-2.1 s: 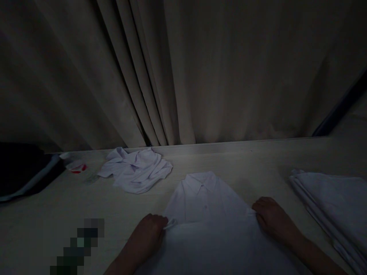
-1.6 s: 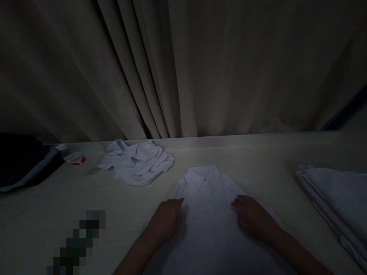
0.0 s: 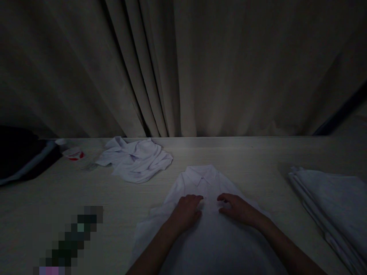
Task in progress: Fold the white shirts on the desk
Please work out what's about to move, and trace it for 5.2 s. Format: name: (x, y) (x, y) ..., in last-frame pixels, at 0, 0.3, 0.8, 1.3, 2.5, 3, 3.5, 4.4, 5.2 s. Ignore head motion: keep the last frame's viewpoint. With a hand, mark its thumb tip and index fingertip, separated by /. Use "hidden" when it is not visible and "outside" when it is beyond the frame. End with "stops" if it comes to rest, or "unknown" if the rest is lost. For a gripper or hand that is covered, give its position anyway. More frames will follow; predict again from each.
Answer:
white collared shirt: (209, 228) (207, 227) (206, 224) (207, 225) (204, 225) (204, 212) (203, 199) (202, 196) (199, 197)
left hand: (199, 214)/(202, 203) (165, 223)/(164, 212) (160, 225)/(160, 218) (159, 225)/(163, 219) (157, 226)/(161, 213) (152, 230)/(160, 216) unknown
right hand: (224, 211)/(219, 201) (245, 219)/(243, 208) (260, 218)/(254, 219) (258, 214)/(253, 205) (252, 215)/(246, 206) unknown

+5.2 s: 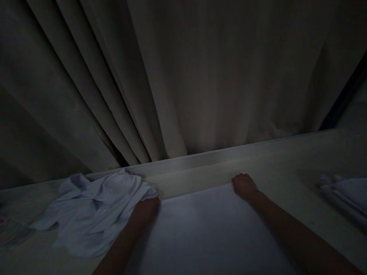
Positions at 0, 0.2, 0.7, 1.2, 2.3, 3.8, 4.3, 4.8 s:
white collared shirt: (206, 233) (206, 237) (202, 236) (207, 240) (207, 240) (207, 240) (206, 248) (210, 258)
left hand: (154, 204)/(158, 202) (157, 203)/(158, 202) (141, 197)/(140, 198) (167, 223)/(164, 210) (172, 214)/(161, 202) unknown
right hand: (237, 182)/(235, 184) (236, 182)/(234, 181) (224, 196)/(219, 189) (228, 200)/(229, 188) (225, 199)/(229, 185) outside outside outside

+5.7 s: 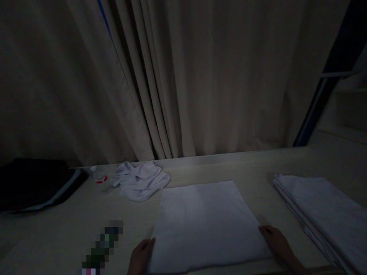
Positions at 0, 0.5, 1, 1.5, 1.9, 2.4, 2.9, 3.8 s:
white collared shirt: (205, 225) (206, 225) (204, 213) (201, 209) (199, 192) (199, 192) (199, 192) (203, 201)
left hand: (154, 239)/(155, 246) (156, 228)/(157, 235) (161, 211)/(161, 217) (161, 210)/(160, 209) (171, 219)/(168, 210) (174, 201)/(171, 194) (178, 188)/(177, 185) (176, 186)/(177, 183)
right hand: (260, 227)/(258, 230) (257, 215)/(256, 218) (241, 196)/(242, 202) (240, 194)/(241, 196) (230, 201)/(233, 194) (223, 191)/(226, 184) (217, 184)/(219, 178) (221, 179)/(218, 178)

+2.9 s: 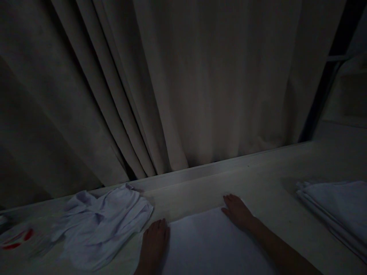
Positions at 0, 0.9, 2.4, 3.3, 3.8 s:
white collared shirt: (204, 246) (210, 253) (213, 267) stops
left hand: (166, 229)/(166, 222) (163, 227)/(164, 219) outside (166, 255)/(157, 238) (168, 250)/(159, 234)
right hand: (225, 209)/(226, 198) (230, 202)/(226, 199) outside/(268, 251) (236, 229)/(237, 211) (233, 222)/(235, 206)

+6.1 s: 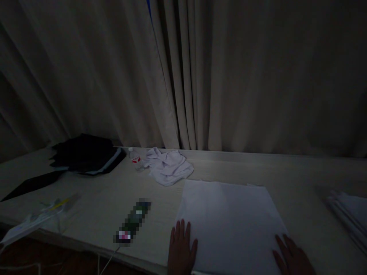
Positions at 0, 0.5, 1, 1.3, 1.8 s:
left hand: (192, 241)/(190, 224) (217, 247)/(210, 226) (204, 242)/(196, 224) (188, 241)/(182, 224) (189, 252)/(181, 233)

